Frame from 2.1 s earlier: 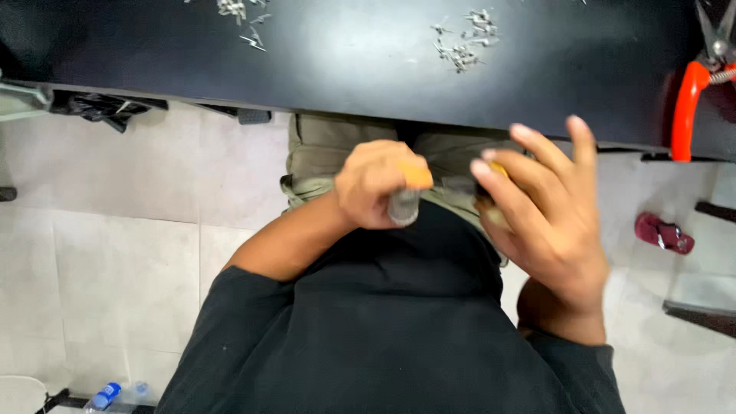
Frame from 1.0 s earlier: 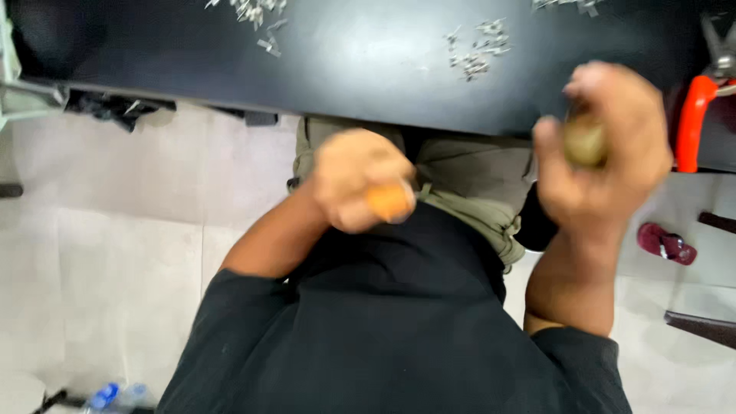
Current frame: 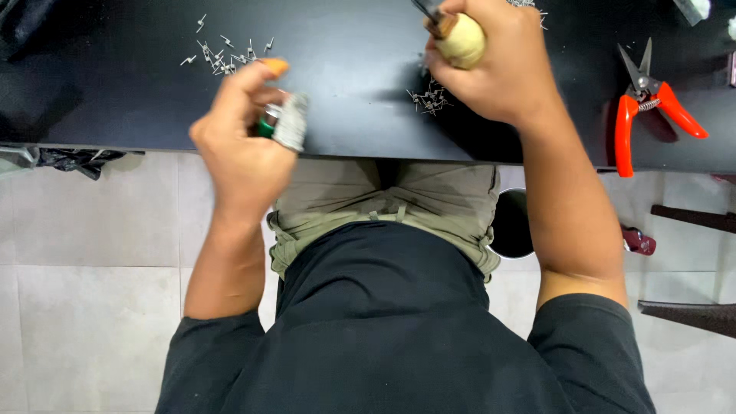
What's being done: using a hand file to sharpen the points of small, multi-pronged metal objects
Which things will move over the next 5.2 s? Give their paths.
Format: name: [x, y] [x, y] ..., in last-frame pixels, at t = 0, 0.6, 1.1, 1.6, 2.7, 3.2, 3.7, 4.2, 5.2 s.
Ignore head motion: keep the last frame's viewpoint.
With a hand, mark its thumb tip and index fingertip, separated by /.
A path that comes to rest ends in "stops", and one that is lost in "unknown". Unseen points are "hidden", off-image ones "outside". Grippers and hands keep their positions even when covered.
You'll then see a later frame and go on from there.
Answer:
wooden-handled metal file tool: [452, 32] [503, 75] [425, 23] [520, 162] [445, 212] [447, 214] [445, 212] [441, 216] [440, 215]
green-handled pin tool: [269, 121] [295, 130] [310, 142] hidden [389, 187] [391, 188] [385, 185] stops
left hand: [296, 96]/[277, 69] [324, 114]/[319, 91] [326, 132]/[317, 107] [433, 181]/[449, 176] [418, 182]/[424, 163] [417, 183]/[426, 165] [406, 175]/[424, 165] [400, 181]/[415, 169] [404, 178]/[414, 167]
right hand: [435, 57]/[438, 33] [498, 94]/[482, 71] [436, 43]/[424, 23] [463, 172]/[492, 143] [423, 223]/[434, 182] [427, 223]/[436, 183] [430, 218]/[435, 180] [424, 220]/[431, 183] [424, 226]/[429, 184]

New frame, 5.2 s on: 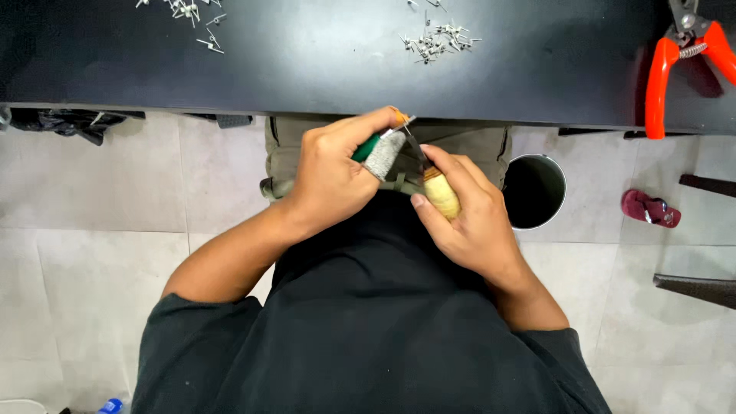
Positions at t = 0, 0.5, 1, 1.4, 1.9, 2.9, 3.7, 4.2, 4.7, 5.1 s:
wooden-handled metal file tool: [435, 181] [438, 179] [440, 184] [437, 183] [444, 185] [440, 184] [429, 195] [466, 194] outside outside
green-handled pin tool: [368, 147] [376, 152] [376, 168] hidden hidden hidden [366, 147] [331, 129] [164, 45] [279, 118]
small pronged metal piece: [406, 124] [407, 127] [408, 130] [410, 134] [411, 138] [420, 133] [407, 134] [370, 112] [185, 6] hidden
left hand: [394, 137]/[403, 123] [379, 142]/[404, 132] [400, 134]/[412, 135] [401, 127]/[410, 123] [393, 146]/[409, 141] [413, 152]/[424, 136] [396, 148]/[408, 132] [349, 122]/[367, 106] [175, 47]/outside [313, 99]/[309, 72]
right hand: [417, 193]/[423, 145] [418, 193]/[425, 145] [422, 195]/[427, 152] [427, 192]/[435, 146] [425, 198]/[434, 151] [421, 196]/[431, 152] [413, 209]/[419, 164] [442, 198]/[445, 153] outside outside

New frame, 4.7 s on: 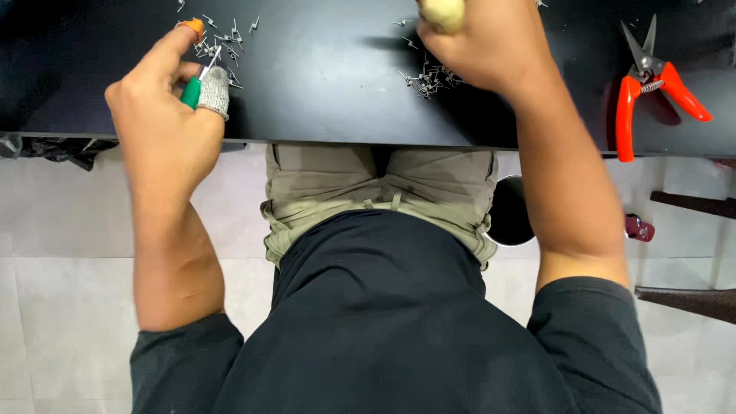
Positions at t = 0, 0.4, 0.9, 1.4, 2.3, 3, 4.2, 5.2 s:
wooden-handled metal file tool: [442, 12] [430, 1] [504, 151] [478, 180] [440, 202] stops
green-handled pin tool: [194, 89] [297, 151] [346, 171] [393, 190] [384, 177] hidden [379, 178] hidden
small pronged metal piece: hidden hidden hidden [440, 176] [419, 156] [418, 154] [415, 159] [411, 164]
left hand: [204, 90]/[202, 31] [328, 134]/[325, 112] [427, 182]/[452, 175] [424, 180]/[440, 164] [408, 166]/[419, 154] [390, 164]/[418, 150] [399, 173]/[412, 158] [382, 174]/[408, 171]
right hand: [426, 26]/[448, 18] [422, 16]/[432, 11] [455, 167]/[475, 137] [440, 187]/[480, 139] [421, 210]/[432, 171] [422, 209]/[431, 170] [420, 216]/[426, 175] [418, 216]/[421, 175]

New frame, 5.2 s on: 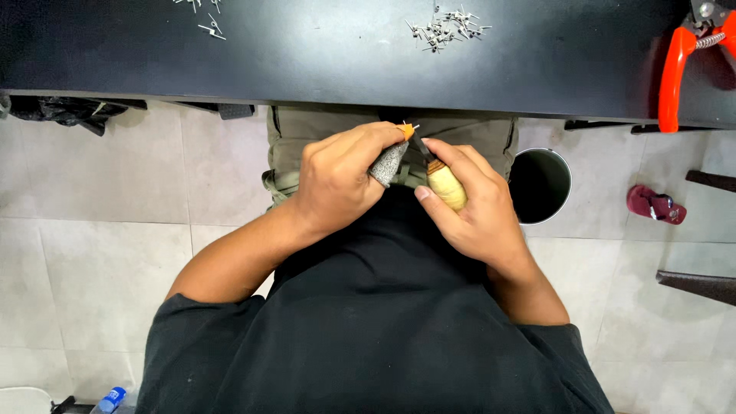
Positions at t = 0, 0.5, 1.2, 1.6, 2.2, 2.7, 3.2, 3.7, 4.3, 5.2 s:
wooden-handled metal file tool: [439, 173] [442, 174] [437, 178] [430, 180] [438, 169] [458, 155] [452, 159] [446, 163] [478, 219] [434, 228]
green-handled pin tool: hidden hidden hidden [371, 173] hidden hidden [389, 145] [379, 133] hidden hidden
small pronged metal piece: [411, 128] [405, 123] [393, 134] [390, 129] hidden hidden [412, 95] [405, 152] [394, 245] [392, 240]
left hand: [379, 139]/[406, 136] [380, 134]/[405, 134] [391, 146]/[384, 120] [385, 132]/[391, 134] [400, 118]/[405, 113] [421, 98]/[414, 108] [413, 109]/[416, 113] [418, 116]/[408, 102] [379, 235]/[377, 246] [375, 236]/[374, 236]
right hand: [419, 188]/[424, 142] [422, 189]/[428, 142] [416, 189]/[419, 147] [412, 191]/[413, 149] [431, 171]/[431, 130] [443, 168]/[446, 117] [439, 171]/[442, 121] [443, 162]/[449, 118] [471, 200]/[448, 208] [449, 201]/[432, 207]

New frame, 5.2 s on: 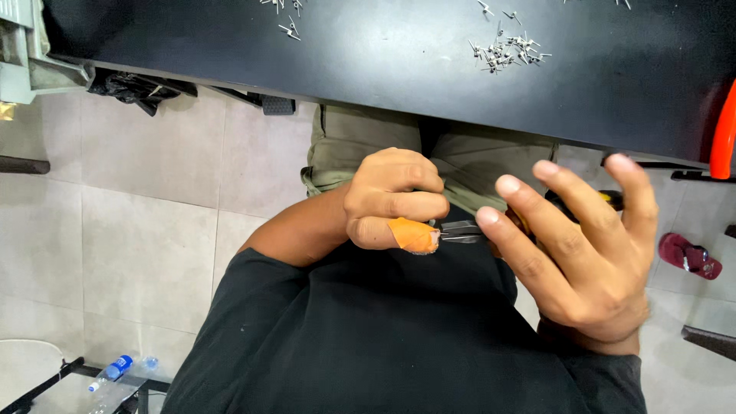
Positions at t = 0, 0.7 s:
wooden-handled metal file tool: [483, 232] [488, 215]
right hand: [501, 208]/[485, 212] [515, 201]/[504, 188]

